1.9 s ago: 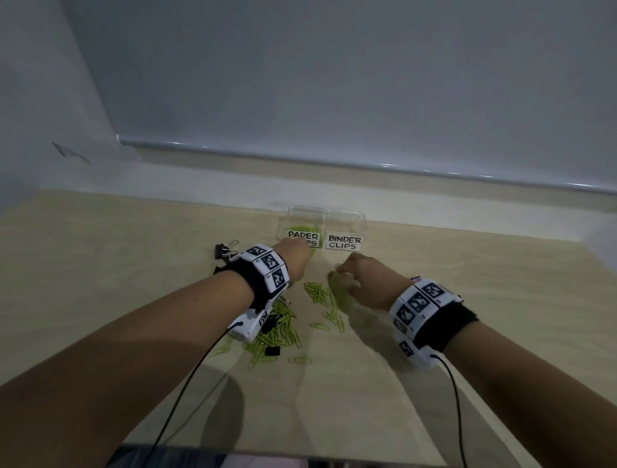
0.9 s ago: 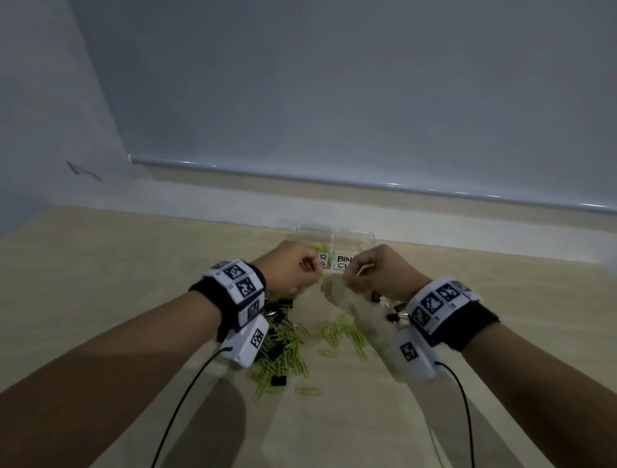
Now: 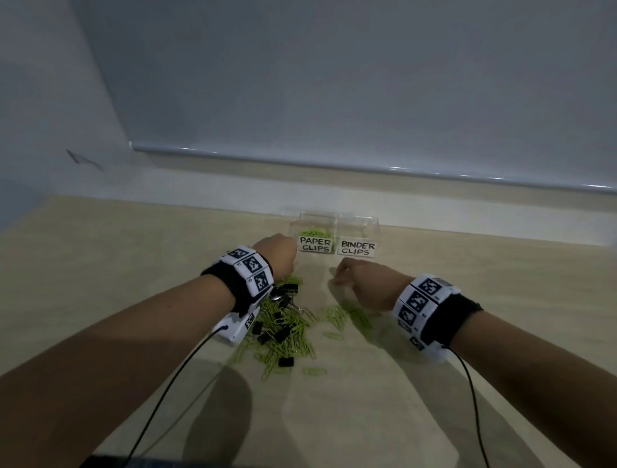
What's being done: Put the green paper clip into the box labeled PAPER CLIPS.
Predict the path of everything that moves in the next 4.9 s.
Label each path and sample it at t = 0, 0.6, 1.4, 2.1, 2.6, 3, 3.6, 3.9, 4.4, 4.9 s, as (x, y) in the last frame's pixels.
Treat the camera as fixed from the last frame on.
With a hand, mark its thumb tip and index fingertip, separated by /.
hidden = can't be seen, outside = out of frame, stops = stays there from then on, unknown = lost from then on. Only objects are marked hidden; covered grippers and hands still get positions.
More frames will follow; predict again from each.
bunch of green paper clips: hidden hidden hidden hidden hidden (359, 322) (337, 317) (338, 317) (322, 212) hidden
left hand: (289, 261)/(282, 268) (342, 330)/(334, 301) (326, 253)/(323, 250) (305, 226)/(314, 223) (316, 304)/(301, 308) (323, 330)/(325, 299) (330, 318)/(325, 310) (331, 316)/(327, 309) (318, 212)/(312, 215) (288, 301)/(290, 296)
right hand: (359, 288)/(333, 280) (355, 330)/(353, 308) (353, 249)/(354, 248) (355, 238)/(345, 236) (367, 314)/(346, 310) (361, 341)/(360, 311) (346, 322)/(345, 309) (345, 321)/(343, 310) (327, 221)/(330, 215) (312, 301)/(305, 293)

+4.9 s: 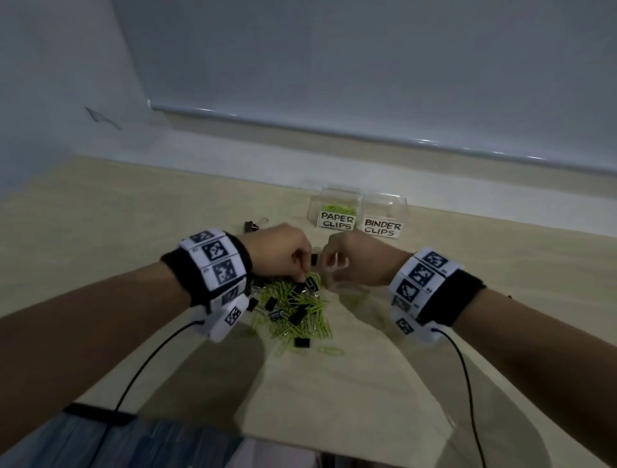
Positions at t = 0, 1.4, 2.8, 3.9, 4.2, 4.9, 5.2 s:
black binder clip: (302, 343) (302, 343) (302, 343) (303, 361) hidden hidden hidden
left hand: (307, 277)/(309, 272) (335, 276)/(334, 255) (278, 327)/(277, 307) (231, 254)/(242, 251) (272, 280)/(275, 270) (289, 282)/(295, 259) (252, 271)/(255, 252)
right hand: (332, 279)/(325, 270) (404, 273)/(402, 266) (298, 322)/(292, 307) (307, 367)/(305, 351) (311, 369)/(310, 359) (425, 281)/(413, 275) (349, 298)/(338, 294)

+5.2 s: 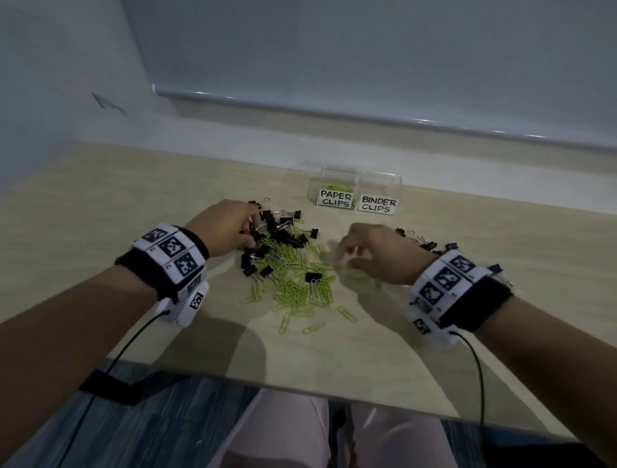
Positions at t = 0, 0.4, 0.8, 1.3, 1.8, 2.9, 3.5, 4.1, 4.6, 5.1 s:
black binder clip: (313, 277) (315, 275) (329, 264) (335, 256) hidden hidden hidden hidden hidden hidden
black binder clip: hidden hidden (270, 270) (267, 267) (233, 238) hidden hidden hidden hidden hidden
bunch of green paper clips: hidden hidden hidden hidden hidden (315, 280) (324, 273) (331, 263) (345, 158) hidden
left hand: (256, 243)/(259, 226) (299, 273)/(298, 261) (268, 274)/(280, 262) (263, 272)/(272, 268) (240, 246)/(239, 234) (291, 329)/(295, 282) (313, 304)/(312, 255) (320, 261)/(321, 259) (339, 160)/(337, 158) (341, 178)/(341, 179)
right hand: (348, 264)/(337, 261) (323, 283)/(306, 273) (329, 277)/(330, 265) (330, 268)/(321, 255) (393, 234)/(391, 237) (412, 261)/(395, 260) (346, 297)/(342, 249) (354, 261)/(347, 263) (356, 161)/(354, 157) (369, 194)/(362, 196)

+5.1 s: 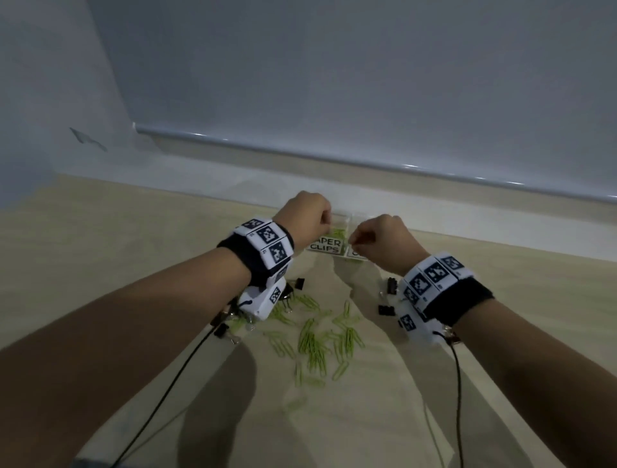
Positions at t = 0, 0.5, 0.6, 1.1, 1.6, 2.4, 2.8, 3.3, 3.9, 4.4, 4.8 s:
bunch of green paper clips: (318, 344) (318, 344) (321, 343) (327, 330) (353, 274) hidden hidden hidden hidden hidden hidden
bunch of green paper clips: hidden hidden hidden hidden hidden (318, 337) (314, 337) (318, 330) (344, 217) hidden hidden
left hand: (329, 226)/(329, 226) (306, 371)/(298, 322) (310, 393)/(312, 314) (322, 342)/(320, 322) (320, 281)/(322, 286) (299, 325)/(300, 303) (303, 352)/(300, 311) (313, 336)/(308, 327) (321, 236)/(319, 234) (327, 218)/(326, 213) (314, 291)/(326, 297)
right hand: (360, 244)/(352, 244) (356, 303)/(337, 295) (352, 333)/(331, 305) (345, 344)/(336, 331) (356, 281)/(352, 277) (339, 291)/(332, 285) (338, 337)/(325, 315) (327, 336)/(324, 319) (342, 230)/(345, 225) (348, 223)/(336, 223) (350, 312)/(336, 303)

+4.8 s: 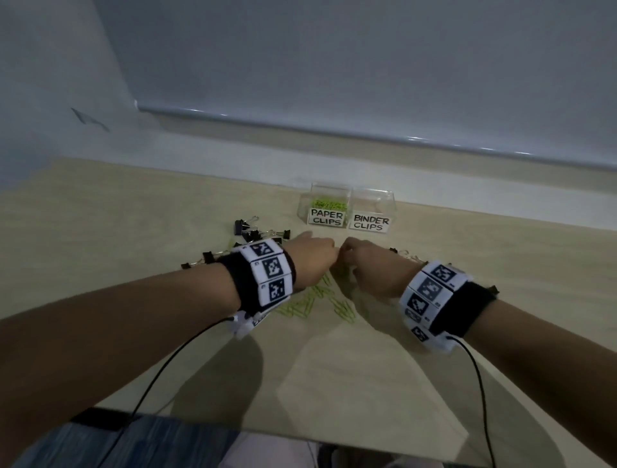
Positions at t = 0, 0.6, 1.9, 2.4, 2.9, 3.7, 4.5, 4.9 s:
bunch of green paper clips: hidden hidden (294, 303) (305, 296) (308, 291) hidden hidden hidden
left hand: (317, 260)/(329, 266) (318, 304)/(317, 288) (315, 237)/(318, 228) (297, 307)/(299, 279) (310, 300)/(305, 284) (304, 261)/(309, 270) (300, 222)/(304, 217) (264, 275)/(266, 257)
right hand: (352, 279)/(338, 272) (343, 300)/(339, 291) (360, 231)/(355, 223) (339, 297)/(333, 282) (320, 296)/(324, 283) (350, 251)/(339, 252) (317, 249)/(307, 241) (315, 264)/(310, 256)

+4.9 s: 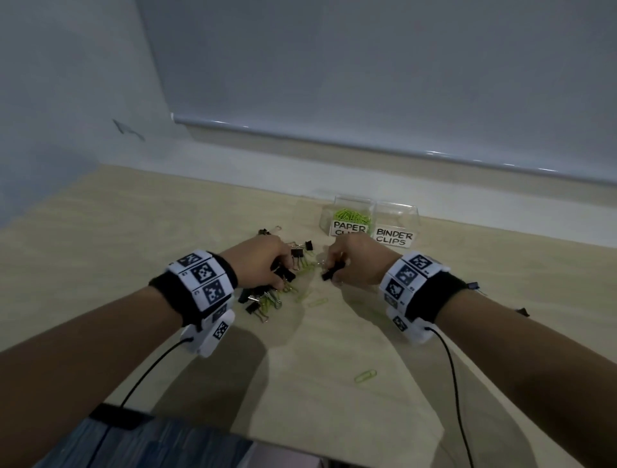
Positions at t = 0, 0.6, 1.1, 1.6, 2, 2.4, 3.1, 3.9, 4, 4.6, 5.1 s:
black binder clip: (332, 271) (378, 270) hidden hidden hidden hidden hidden hidden hidden hidden hidden
black binder clip: hidden hidden hidden hidden hidden hidden hidden (293, 253) (291, 250) (284, 245) (283, 244)
left hand: (286, 285)/(288, 268) (310, 269)/(309, 271) (284, 255)/(287, 259) (283, 257)/(296, 249) (291, 262)/(289, 258) (274, 256)/(293, 256) (289, 258)/(288, 255) (292, 259)/(295, 253) (291, 258)/(291, 252) (271, 248)/(277, 248) (277, 262)/(294, 262)
right hand: (337, 277)/(332, 269) (375, 274)/(366, 271) (329, 264)/(318, 267) (328, 261)/(315, 258) (321, 266)/(321, 258) (336, 242)/(338, 237) (314, 265)/(315, 264) (308, 280)/(298, 280) (314, 283)/(309, 288) (314, 280)/(304, 279) (314, 262)/(299, 266)

